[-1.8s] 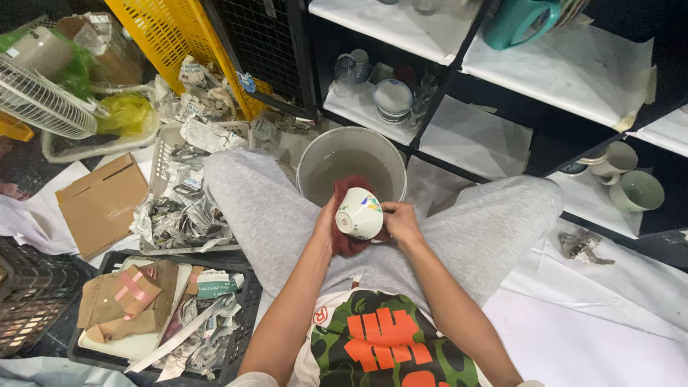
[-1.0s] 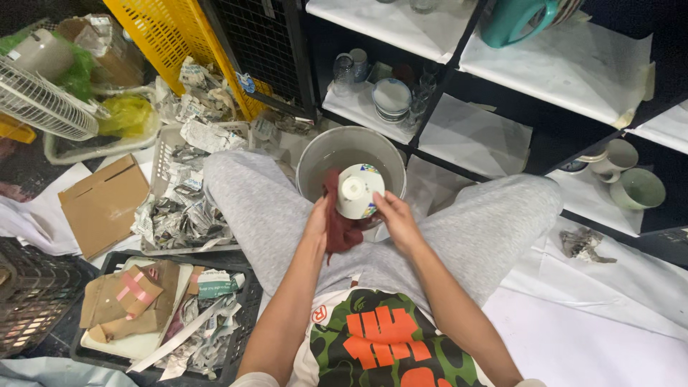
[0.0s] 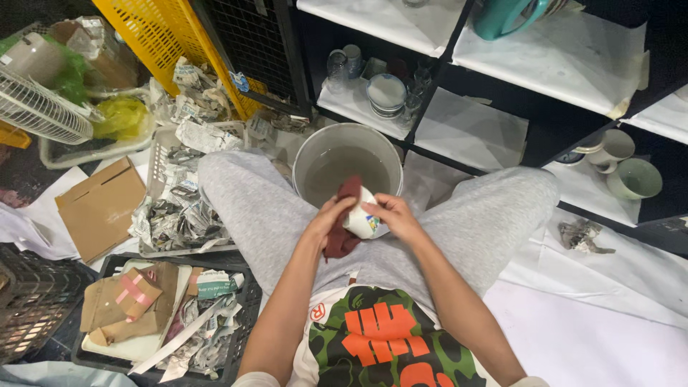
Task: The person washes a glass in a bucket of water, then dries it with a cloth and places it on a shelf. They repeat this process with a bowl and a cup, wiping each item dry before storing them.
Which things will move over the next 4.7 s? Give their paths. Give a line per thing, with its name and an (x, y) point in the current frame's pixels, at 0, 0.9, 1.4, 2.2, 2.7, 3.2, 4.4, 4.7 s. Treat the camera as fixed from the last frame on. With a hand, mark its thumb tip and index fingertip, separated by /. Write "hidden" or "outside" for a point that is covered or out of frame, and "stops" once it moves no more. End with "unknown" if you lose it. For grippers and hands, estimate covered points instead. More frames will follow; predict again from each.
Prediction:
white cup with colorful pattern: (363, 213) (355, 208) (358, 210) (361, 205) (409, 195) outside outside outside
dark red cloth: (343, 224) (342, 219) (340, 222) (336, 226) (348, 213) (371, 215) (347, 200) (366, 204)
round cream ceramic lid: (588, 147) (588, 147) (588, 147) (588, 147) (588, 147) (588, 147) (588, 147) (603, 123)
left hand: (349, 193)/(356, 192) (357, 206)/(356, 203) (331, 189)/(358, 190) (341, 197)/(343, 186) (345, 193)/(350, 192) (357, 203)/(361, 194) (372, 187)/(377, 182) (380, 210)/(389, 186)
right hand: (365, 205)/(364, 210) (346, 242)/(363, 181) (346, 245)/(354, 193) (366, 213)/(374, 182) (428, 210)/(423, 202) outside (576, 145)/(569, 145) (581, 131)/(574, 136)

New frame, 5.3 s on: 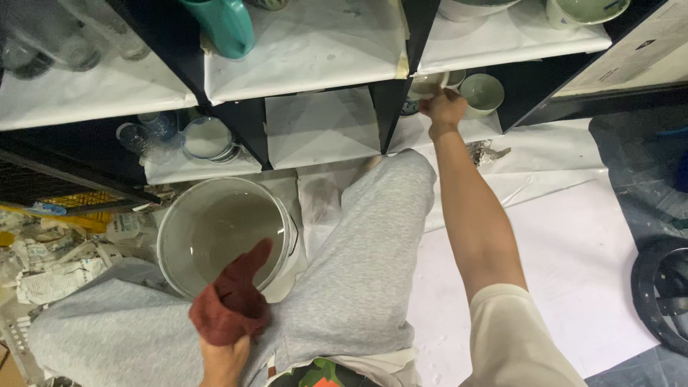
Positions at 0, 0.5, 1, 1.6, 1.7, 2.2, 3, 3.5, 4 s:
dark red cloth: (231, 301) (220, 323) (231, 330) (225, 317) (210, 325) (234, 313) (242, 281) (228, 277) (221, 297)
round cream ceramic lid: (427, 86) (437, 170) (192, 338) (190, 339) (190, 339) (189, 329) (174, 303) (181, 294) (198, 290)
left hand: (257, 305)/(226, 274) (243, 315)/(204, 283) (225, 304)/(227, 284) (189, 298)/(216, 276) (181, 306)/(210, 282) (216, 292)/(233, 278) (214, 268)/(223, 259) (192, 285)/(218, 262) (172, 297)/(207, 269)
right hand: (435, 85)/(433, 89) (457, 165)/(455, 163) (257, 279)/(259, 275) (254, 283)/(255, 279) (256, 280)/(257, 278) (254, 276)/(256, 271) (238, 258)/(243, 248) (253, 243)/(255, 234) (257, 241)/(261, 235)

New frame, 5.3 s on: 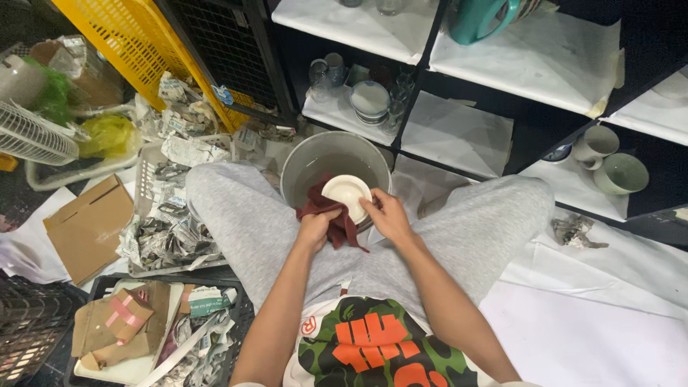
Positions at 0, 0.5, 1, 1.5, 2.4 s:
round cream ceramic lid: (347, 199) (352, 205) (355, 218) (352, 202) (353, 213)
left hand: (339, 208)/(332, 188) (336, 204)/(336, 206) (344, 215)/(346, 209) (339, 200)/(343, 210) (339, 205)/(344, 204)
right hand: (361, 200)/(366, 199) (363, 204)/(367, 203) (362, 207)/(367, 214) (360, 206)/(364, 189) (368, 192)/(353, 204)

